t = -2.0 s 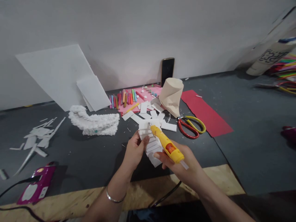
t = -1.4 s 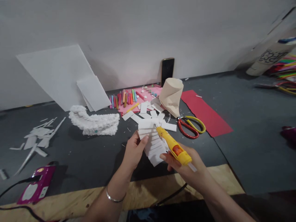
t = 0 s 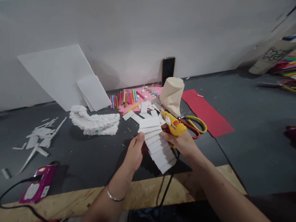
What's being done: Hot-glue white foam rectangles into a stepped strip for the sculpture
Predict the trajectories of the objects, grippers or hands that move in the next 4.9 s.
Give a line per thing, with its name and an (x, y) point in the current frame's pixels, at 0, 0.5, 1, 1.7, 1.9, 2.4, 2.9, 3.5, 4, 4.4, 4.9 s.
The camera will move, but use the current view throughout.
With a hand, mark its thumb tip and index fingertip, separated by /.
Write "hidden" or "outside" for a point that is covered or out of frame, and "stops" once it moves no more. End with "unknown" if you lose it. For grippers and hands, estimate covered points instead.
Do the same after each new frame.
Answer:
yellow hot glue gun: (174, 125) (174, 127) (172, 128) (174, 126) (176, 125) (172, 130) (171, 135) (165, 170) (166, 171) (172, 168) (180, 148)
straight stepped white foam section: (163, 157) (165, 159) (163, 158) (161, 154) (158, 155) (134, 164) (136, 159) (145, 152) (144, 152) (144, 153) (149, 159)
fanned stepped white foam section: (152, 131) (152, 134) (150, 134) (154, 129) (156, 128) (152, 136) (149, 145) hidden hidden hidden hidden
small white foam rectangle: hidden (130, 124) (134, 128) (132, 139) stops
left hand: (144, 131)/(152, 131) (130, 127)/(126, 123) (133, 124)/(131, 123) (155, 150)/(153, 149) (153, 149)/(150, 152) (128, 157)/(128, 160) (129, 155)/(128, 156) (140, 152)/(140, 150) (140, 153)/(139, 151) (138, 153)/(138, 151) (143, 154)/(143, 156)
right hand: (160, 133)/(162, 129) (161, 135)/(162, 132) (159, 136)/(161, 132) (161, 131)/(163, 129) (163, 129)/(166, 127) (158, 136)/(162, 132) (160, 142)/(160, 139) (155, 179)/(164, 184) (155, 179)/(169, 185) (161, 177)/(170, 184) (164, 155)/(169, 155)

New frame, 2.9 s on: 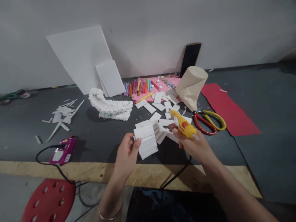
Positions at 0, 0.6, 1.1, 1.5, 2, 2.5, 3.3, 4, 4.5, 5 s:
yellow hot glue gun: (184, 125) (176, 155) (177, 156) (182, 154) (194, 137) (175, 156) (181, 154) (173, 157) (183, 154) (174, 158)
straight stepped white foam section: (146, 142) (155, 137) (155, 138) (154, 138) (160, 144) (156, 139) (154, 136) (156, 137) (155, 136) (152, 136)
left hand: (141, 137)/(139, 139) (151, 136)/(150, 135) (151, 137)/(149, 136) (150, 137)/(148, 136) (154, 139)/(153, 141) (152, 137)/(151, 138) (151, 137)/(149, 134) (152, 138)/(152, 137) (151, 137)/(149, 134) (149, 138)/(146, 135)
right hand: (172, 130)/(171, 128) (165, 161)/(173, 167) (166, 161)/(178, 168) (170, 161)/(178, 168) (176, 142)/(180, 143) (163, 161)/(175, 167) (169, 160)/(178, 169) (162, 164)/(177, 170) (171, 158)/(181, 169) (163, 162)/(176, 170)

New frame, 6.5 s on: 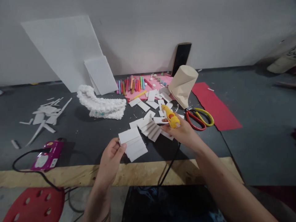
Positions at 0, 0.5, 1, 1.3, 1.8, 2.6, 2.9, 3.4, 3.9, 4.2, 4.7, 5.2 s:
yellow hot glue gun: (172, 118) (172, 122) (193, 146) (194, 150) (199, 160) stops
straight stepped white foam section: (133, 144) (131, 149) (134, 142) (136, 143) (135, 142) (138, 149) (148, 149) (160, 151) stops
fanned stepped white foam section: (149, 128) (149, 128) (149, 128) (149, 128) (149, 128) (151, 126) (164, 113) (160, 121) stops
left hand: (127, 142)/(126, 141) (125, 146)/(126, 144) (128, 140)/(128, 137) (129, 140)/(129, 138) (130, 139)/(129, 138) (134, 146)/(133, 143) (143, 145)/(143, 142) (155, 142)/(153, 139) stops
right hand: (162, 126)/(163, 118) (170, 130)/(176, 127) (198, 156)/(194, 139) (193, 158)/(196, 139) (201, 153)/(200, 133) (157, 126)/(158, 125) (167, 118)/(167, 117) (165, 125)/(165, 126) (165, 127)/(167, 129) stops

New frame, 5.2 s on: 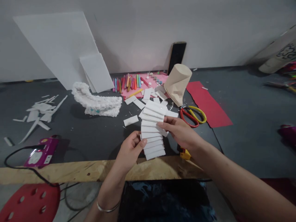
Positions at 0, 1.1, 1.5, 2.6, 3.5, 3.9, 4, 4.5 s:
straight stepped white foam section: (154, 146) (153, 146) (153, 147) (151, 153) (130, 158) (140, 155) (143, 153) (159, 139)
fanned stepped white foam section: (153, 117) (153, 117) (152, 118) (147, 124) (116, 134) (132, 130) (137, 127) (155, 116)
small white foam rectangle: (130, 121) (130, 121) (130, 121) (130, 121) (132, 121) (138, 111) (153, 100) (174, 91)
left hand: (149, 138)/(147, 136) (149, 138)/(147, 137) (148, 138)/(147, 135) (141, 132)/(144, 130) (115, 137)/(118, 133) (131, 132)/(133, 128) (137, 129)/(138, 126) (154, 116)/(153, 116)
right hand: (158, 123)/(161, 126) (157, 123)/(159, 126) (157, 123)/(156, 124) (151, 137)/(154, 140) (136, 121)/(133, 117) (145, 112)/(146, 110) (156, 106)/(156, 103) (178, 93)/(171, 98)

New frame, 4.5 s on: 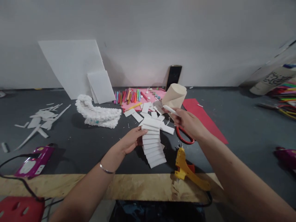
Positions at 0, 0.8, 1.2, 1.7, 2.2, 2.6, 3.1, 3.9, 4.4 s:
straight stepped white foam section: (155, 155) (152, 162) stops
fanned stepped white foam section: (151, 131) (150, 135) (150, 135) (149, 135) (150, 135) (150, 136) stops
small white foam rectangle: (170, 110) (157, 121) (157, 119) (168, 108) (163, 111) (159, 116) (155, 124) stops
left hand: (151, 131)/(150, 130) (150, 135)/(152, 132) (150, 136)/(152, 133) (149, 135)/(151, 133) (149, 136)/(151, 135) (150, 137)/(151, 135) stops
right hand: (174, 111)/(168, 115) (162, 121)/(161, 120) (162, 120)/(162, 120) (170, 110)/(173, 111) (170, 112)/(168, 111) (163, 118)/(164, 115) (159, 123)/(163, 125) stops

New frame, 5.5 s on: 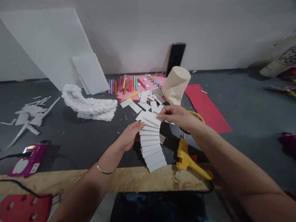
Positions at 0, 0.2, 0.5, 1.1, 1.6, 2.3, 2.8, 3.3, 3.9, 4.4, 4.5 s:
straight stepped white foam section: (154, 158) (154, 158) (154, 158) (155, 158) (154, 158) (154, 159) (154, 159) (154, 159) (154, 155) (152, 152) (153, 152)
small white foam rectangle: (152, 119) (152, 119) (152, 119) (152, 119) (152, 119) (152, 119) (151, 119) (152, 119) (153, 117) (155, 114) (155, 114)
left hand: (148, 122)/(150, 124) (147, 122)/(149, 124) (147, 122)/(149, 124) (148, 123)/(148, 125) (148, 123)/(149, 125) (148, 123)/(150, 123) (147, 122)/(150, 122) (148, 123)/(150, 124) (146, 122)/(152, 124) (151, 129)/(153, 127) (151, 129)/(153, 126)
right hand: (156, 116)/(161, 119) (156, 116)/(161, 119) (156, 116)/(162, 119) (156, 116)/(161, 118) (157, 116)/(161, 118) (157, 117)/(162, 118) (156, 113)/(163, 119) (154, 119)/(163, 125) (155, 116)/(166, 121) (156, 113)/(167, 118) (156, 113)/(167, 118)

